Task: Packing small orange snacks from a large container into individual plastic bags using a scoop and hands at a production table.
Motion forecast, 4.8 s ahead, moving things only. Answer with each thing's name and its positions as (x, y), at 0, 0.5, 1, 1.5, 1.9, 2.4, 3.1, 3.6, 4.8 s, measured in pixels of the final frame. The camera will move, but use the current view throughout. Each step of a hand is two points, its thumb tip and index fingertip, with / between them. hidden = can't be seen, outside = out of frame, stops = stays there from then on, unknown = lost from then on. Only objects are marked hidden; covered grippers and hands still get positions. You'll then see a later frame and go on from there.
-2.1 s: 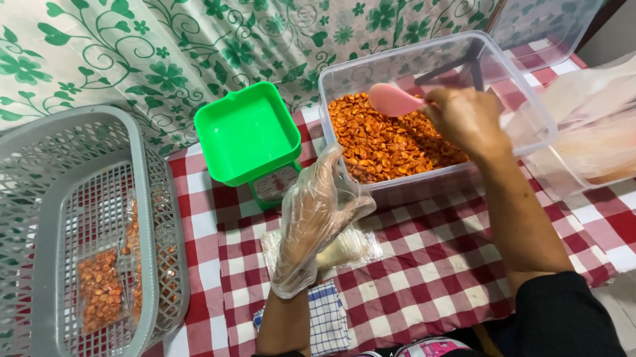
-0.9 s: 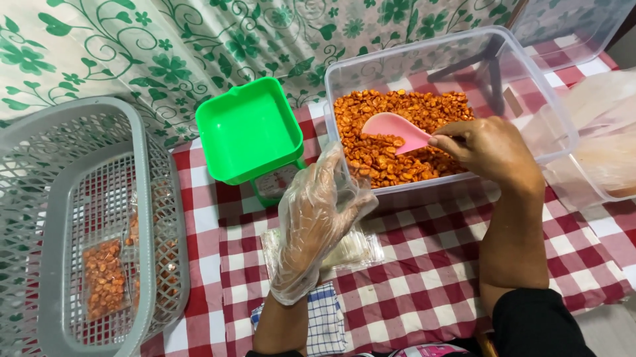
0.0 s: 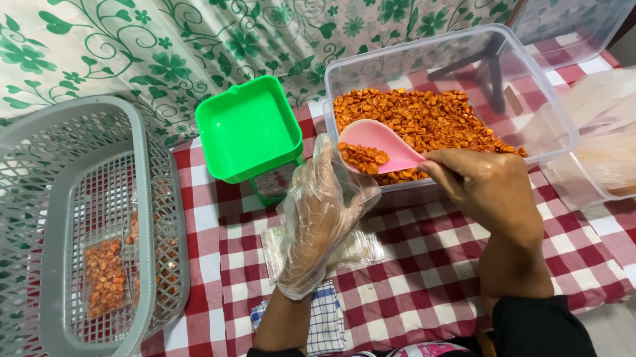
pink plastic scoop: (384, 150) (374, 156) (364, 158) (368, 151) (445, 130) (427, 139) (414, 133) (401, 107) (406, 126)
left hand: (378, 189)/(322, 138) (377, 186)/(320, 138) (373, 184)/(315, 135) (371, 185)/(319, 136) (362, 181)/(329, 139) (367, 180)/(325, 138) stops
right hand: (421, 169)/(426, 161) (409, 173)/(418, 170) (404, 176)/(410, 170) (415, 171)/(421, 164) (488, 128)/(490, 139) (461, 144)/(462, 138) (447, 144)/(448, 140) (434, 124)/(430, 120) (444, 140)/(438, 131)

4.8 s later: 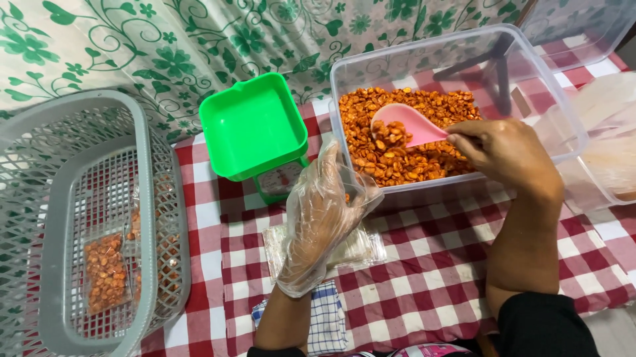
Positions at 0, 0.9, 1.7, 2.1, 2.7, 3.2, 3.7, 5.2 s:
pink plastic scoop: (411, 126) (388, 144) (380, 153) (371, 158) (429, 109) (415, 127) (414, 123) (383, 157)
small clear plastic snack bag: (353, 186) (352, 185) (352, 182) (352, 185) (327, 177) (345, 184) (345, 183) (351, 182)
left hand: (376, 182)/(337, 143) (381, 188)/(327, 137) (382, 187)/(324, 135) (383, 182)/(327, 134) (344, 184)/(322, 135) (374, 185)/(339, 142) (376, 184)/(333, 135) (380, 188)/(328, 138)
right hand: (451, 141)/(445, 131) (436, 170)/(432, 160) (424, 175)/(422, 169) (417, 179)/(418, 172) (461, 121)/(466, 124) (449, 139)/(446, 129) (450, 133)/(448, 127) (426, 180)/(429, 170)

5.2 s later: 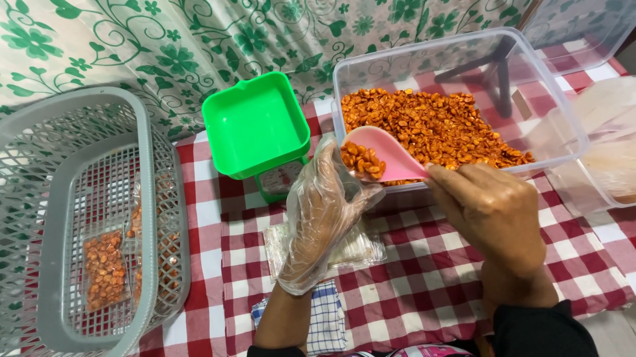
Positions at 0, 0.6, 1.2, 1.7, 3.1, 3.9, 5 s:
pink plastic scoop: (386, 158) (373, 165) (373, 161) (357, 176) (391, 131) (402, 127) (407, 131)
small clear plastic snack bag: (353, 182) (352, 184) (346, 186) (347, 207) (331, 187) (349, 183) (351, 181)
left hand: (381, 189)/(331, 138) (385, 183)/(329, 137) (374, 185)/(340, 140) (378, 187)/(333, 132) (349, 183)/(311, 133) (371, 203)/(331, 137) (367, 202)/(330, 137)
right hand: (427, 181)/(431, 171) (417, 182)/(415, 177) (426, 181)/(423, 177) (386, 212)/(388, 179) (428, 168)/(421, 148) (437, 142)/(434, 129) (442, 141)/(441, 135)

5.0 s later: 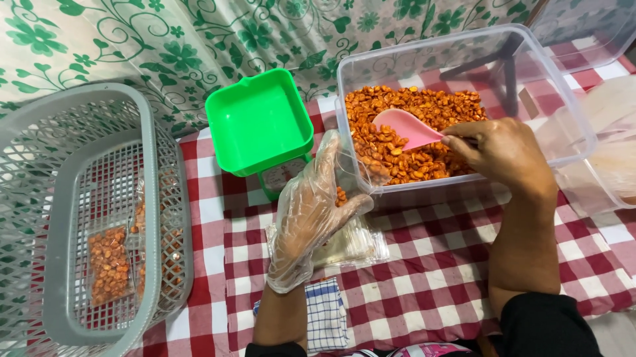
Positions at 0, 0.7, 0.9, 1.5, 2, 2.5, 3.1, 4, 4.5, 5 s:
pink plastic scoop: (410, 130) (422, 120) (418, 125) (394, 146) (383, 149) (432, 132) (421, 135) (417, 125) (418, 121) (393, 145)
small clear plastic snack bag: (354, 179) (356, 180) (357, 179) (358, 179) (356, 179) (337, 182) (354, 182) stops
left hand: (370, 200)/(333, 135) (371, 198)/(332, 135) (371, 194)/(331, 134) (373, 189)/(330, 132) (372, 188)/(328, 131) (367, 189)/(316, 121) (372, 191)/(340, 129) (371, 194)/(331, 134) stops
right hand: (447, 140)/(446, 133) (468, 138)/(466, 129) (467, 148)/(466, 137) (438, 167)/(443, 159) (433, 171)/(437, 163) (472, 143)/(475, 137) (461, 146)/(461, 137) (460, 136)/(459, 131) (466, 141)/(464, 131) (439, 166)/(440, 160)

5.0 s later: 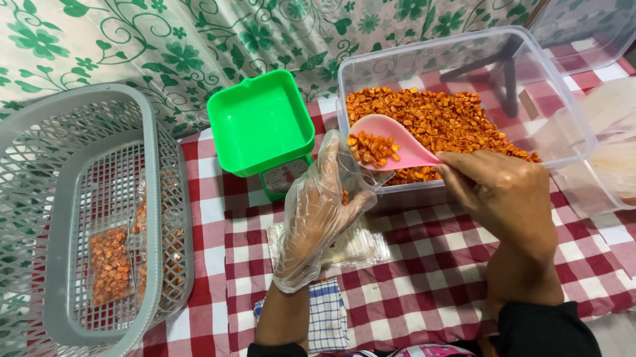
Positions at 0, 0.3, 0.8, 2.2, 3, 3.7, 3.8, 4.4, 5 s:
pink plastic scoop: (394, 146) (389, 147) (379, 151) (411, 137) (415, 127) (402, 135) (401, 135) (389, 146) (421, 119)
small clear plastic snack bag: (357, 179) (357, 179) (354, 181) (343, 182) (346, 182) (356, 180) (356, 180) (356, 180) (346, 180)
right hand: (440, 167)/(440, 161) (433, 172)/(437, 163) (426, 173)/(430, 165) (449, 149)/(446, 136) (457, 138)/(456, 131) (450, 160)/(450, 147) (448, 161)/(449, 149) (432, 170)/(439, 163) (465, 146)/(471, 145)

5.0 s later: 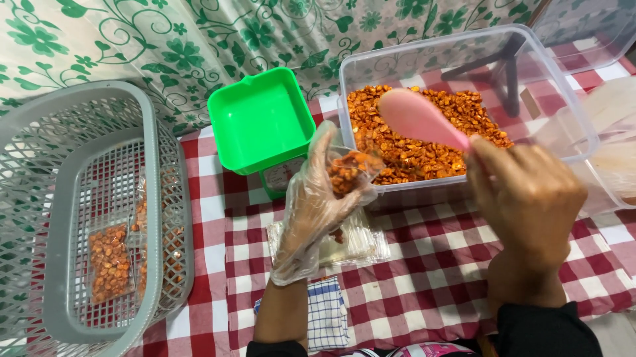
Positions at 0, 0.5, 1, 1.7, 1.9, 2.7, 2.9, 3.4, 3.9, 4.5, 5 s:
pink plastic scoop: (422, 118) (397, 122) (411, 133) (404, 133) (418, 129) (406, 137) (413, 132) (421, 113) (391, 134) (380, 138) (429, 116)
small clear plastic snack bag: (347, 179) (323, 186) (333, 176) (336, 176) (336, 176) (340, 177) (339, 177) (349, 177) (354, 175) (352, 173) (337, 174)
left hand: (373, 186)/(329, 125) (328, 190)/(311, 121) (362, 182)/(316, 122) (365, 182)/(318, 121) (365, 182)/(318, 120) (370, 185)/(324, 122) (371, 185)/(322, 122) (372, 182)/(328, 127) (378, 184)/(333, 127) (374, 187)/(331, 128) (366, 181)/(315, 121)
right hand: (466, 145)/(472, 145) (437, 145)/(435, 128) (451, 146)/(447, 133) (445, 144)/(443, 133) (463, 140)/(461, 131) (446, 146)/(444, 135) (456, 144)/(453, 132) (467, 134)/(467, 123) (435, 160)/(438, 149) (428, 162)/(429, 155) (464, 134)/(469, 137)

